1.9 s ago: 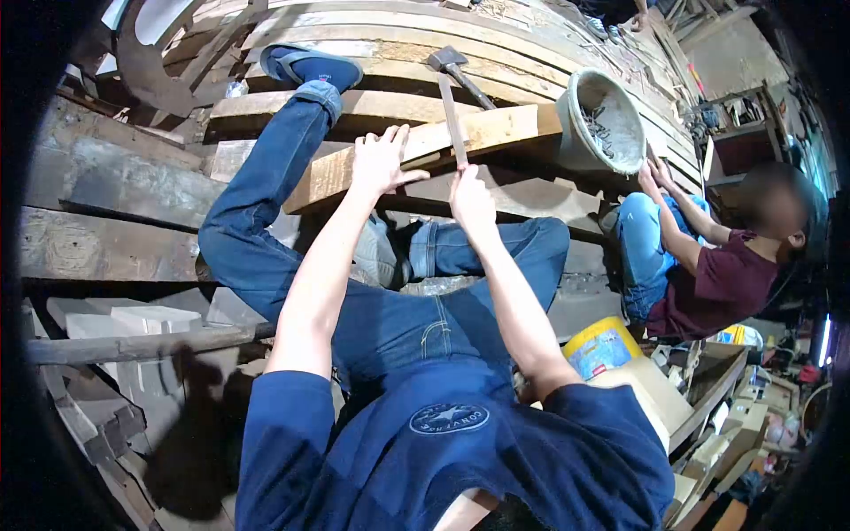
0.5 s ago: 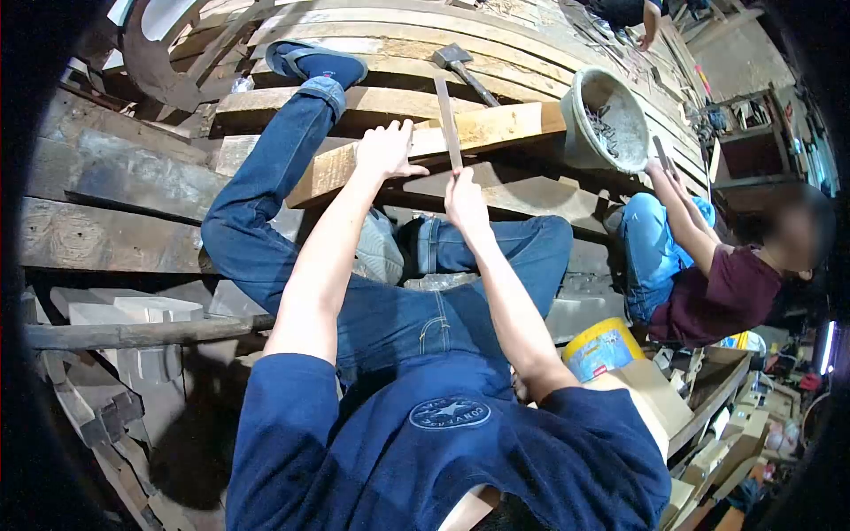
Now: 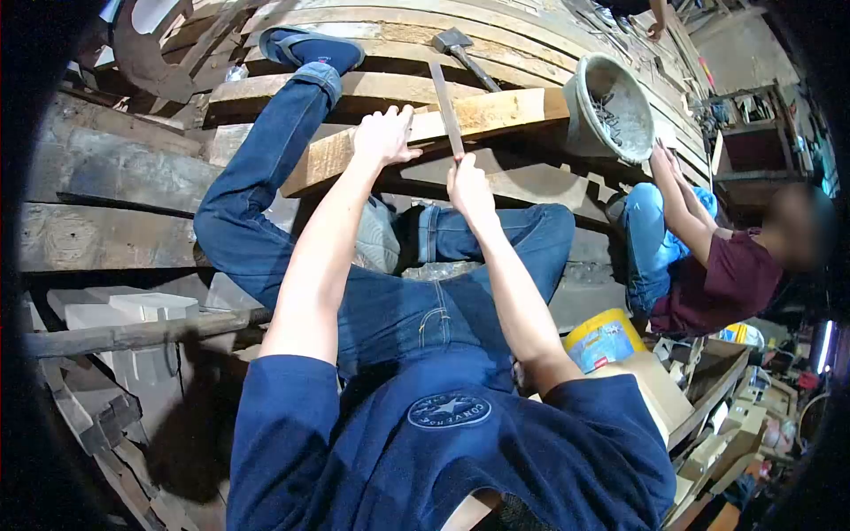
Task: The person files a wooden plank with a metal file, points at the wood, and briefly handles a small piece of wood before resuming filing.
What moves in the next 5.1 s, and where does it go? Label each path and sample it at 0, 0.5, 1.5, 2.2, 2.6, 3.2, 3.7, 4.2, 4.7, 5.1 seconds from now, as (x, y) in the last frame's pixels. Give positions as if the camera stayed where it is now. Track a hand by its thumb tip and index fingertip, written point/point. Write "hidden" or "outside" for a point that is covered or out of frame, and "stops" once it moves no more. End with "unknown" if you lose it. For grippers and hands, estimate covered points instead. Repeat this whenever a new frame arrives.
flat metal file with red and black handle: (449, 121) (451, 119) (453, 121) (463, 170) (461, 156) (469, 161) (467, 156) (456, 150) (460, 126) (452, 146)
right hand: (453, 171)/(463, 164) (455, 164)/(465, 157) (455, 168)/(465, 161) (460, 214)/(471, 206) (459, 202)/(469, 196) (465, 205)/(476, 200) (464, 201)/(472, 197) (457, 198)/(467, 191) (463, 173)/(477, 161) (464, 187)/(455, 181)

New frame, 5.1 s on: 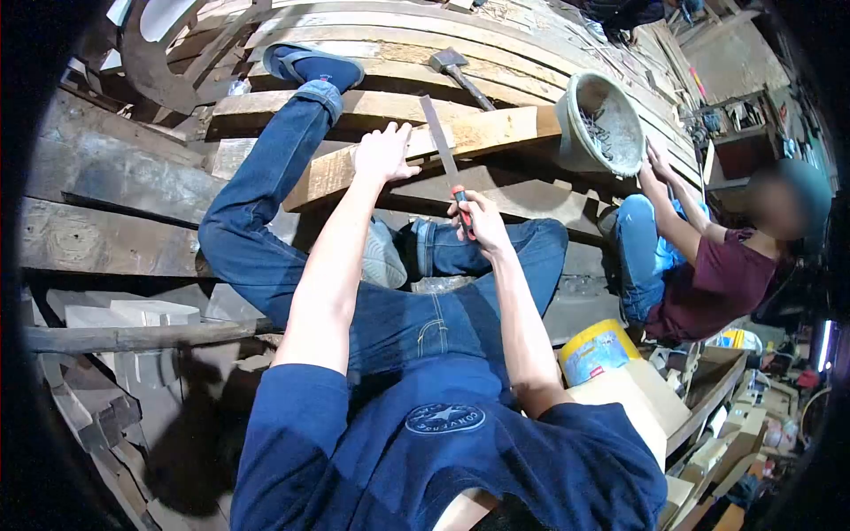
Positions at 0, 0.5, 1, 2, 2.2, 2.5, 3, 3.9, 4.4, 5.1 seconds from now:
flat metal file with red and black handle: (449, 163) (449, 171) (453, 183) (461, 181) (481, 182) (456, 192) (450, 182) (454, 186) (441, 153) (446, 188)
left hand: (414, 171)/(404, 129) (413, 169)/(402, 126) (413, 169)/(401, 130) (424, 166)/(393, 122) (418, 168)/(389, 125) (408, 165)/(385, 132) (409, 164)/(386, 132) (405, 169)/(384, 128) (396, 178)/(385, 128) (396, 177)/(385, 131)
right hand: (460, 202)/(451, 197) (451, 213)/(458, 212) (452, 229)/(461, 230) (467, 225)/(471, 219) (478, 227)/(482, 222) (455, 232)/(464, 230) (451, 225)/(460, 221) (454, 223)/(463, 216) (441, 190)/(458, 168) (444, 228)/(464, 201)

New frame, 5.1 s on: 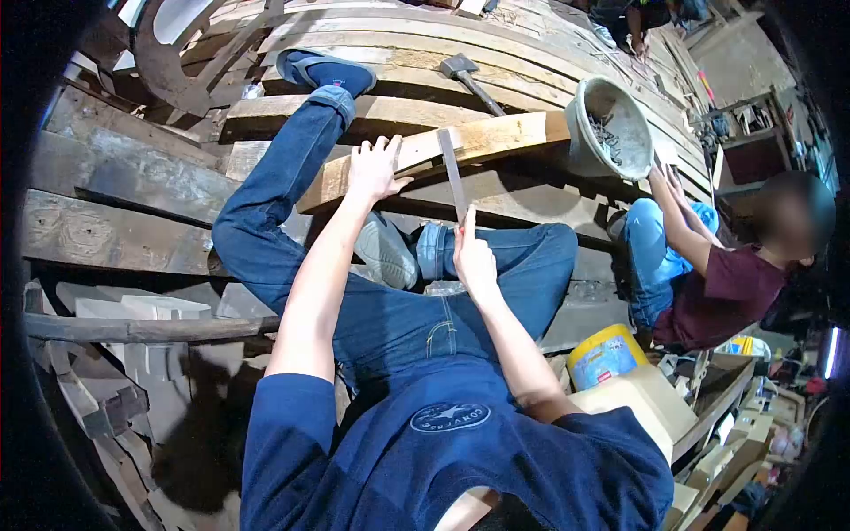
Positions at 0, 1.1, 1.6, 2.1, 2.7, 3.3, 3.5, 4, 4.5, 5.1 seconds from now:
flat metal file with red and black handle: (457, 192) (459, 193) (456, 195) (452, 192) (453, 199) (431, 188) (421, 151) (419, 151) (417, 154) (441, 190)
right hand: (455, 232)/(474, 205) (457, 234)/(471, 227) (454, 239)/(465, 233) (451, 233)/(465, 226) (450, 242)/(464, 231) (433, 233)/(446, 222) (424, 190)/(437, 180) (423, 190)/(435, 181) (426, 196)/(437, 184) (441, 221)/(445, 222)

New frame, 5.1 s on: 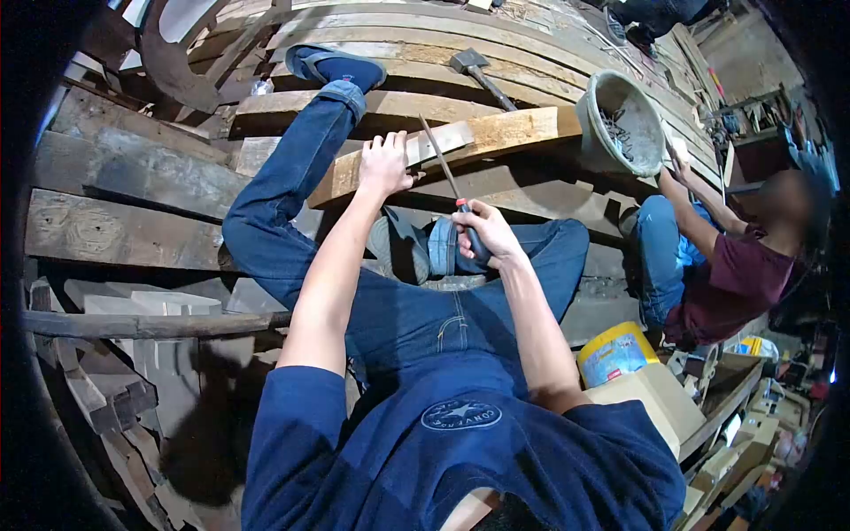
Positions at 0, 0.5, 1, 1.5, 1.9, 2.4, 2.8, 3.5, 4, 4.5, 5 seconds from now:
flat metal file with red and black handle: (453, 185) (449, 185) (447, 178) (433, 145) (438, 151) (444, 166) (453, 177) (448, 175) (443, 140) stops
right hand: (454, 216)/(457, 217) (456, 215)/(454, 240) (456, 224)/(466, 221) (439, 185)/(451, 185) (444, 192)/(455, 196) (452, 205)/(463, 208) (457, 215)/(469, 216) (452, 219)/(464, 215) (451, 180)/(462, 182) (450, 173)/(461, 178) (452, 173)/(460, 181)

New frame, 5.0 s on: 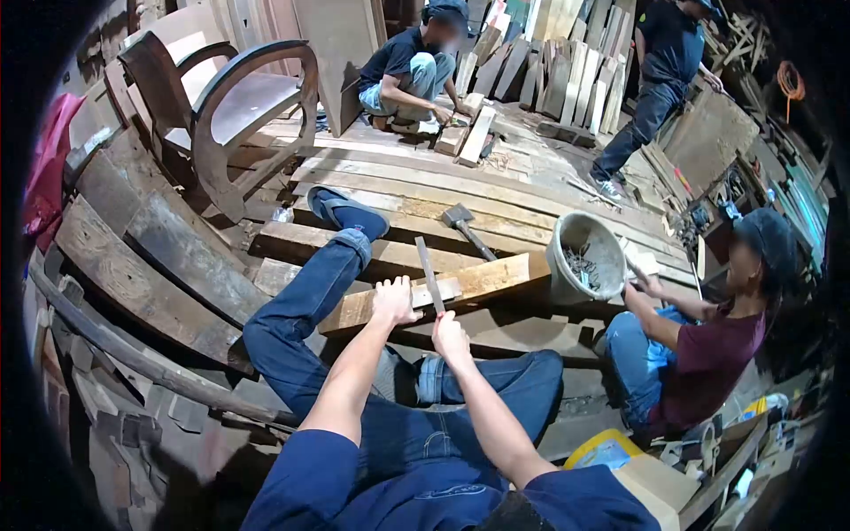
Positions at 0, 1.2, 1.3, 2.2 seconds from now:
flat metal file with red and black handle: (433, 285) (435, 307) stops
right hand: (440, 314)/(446, 321) (438, 343)/(449, 344) stops

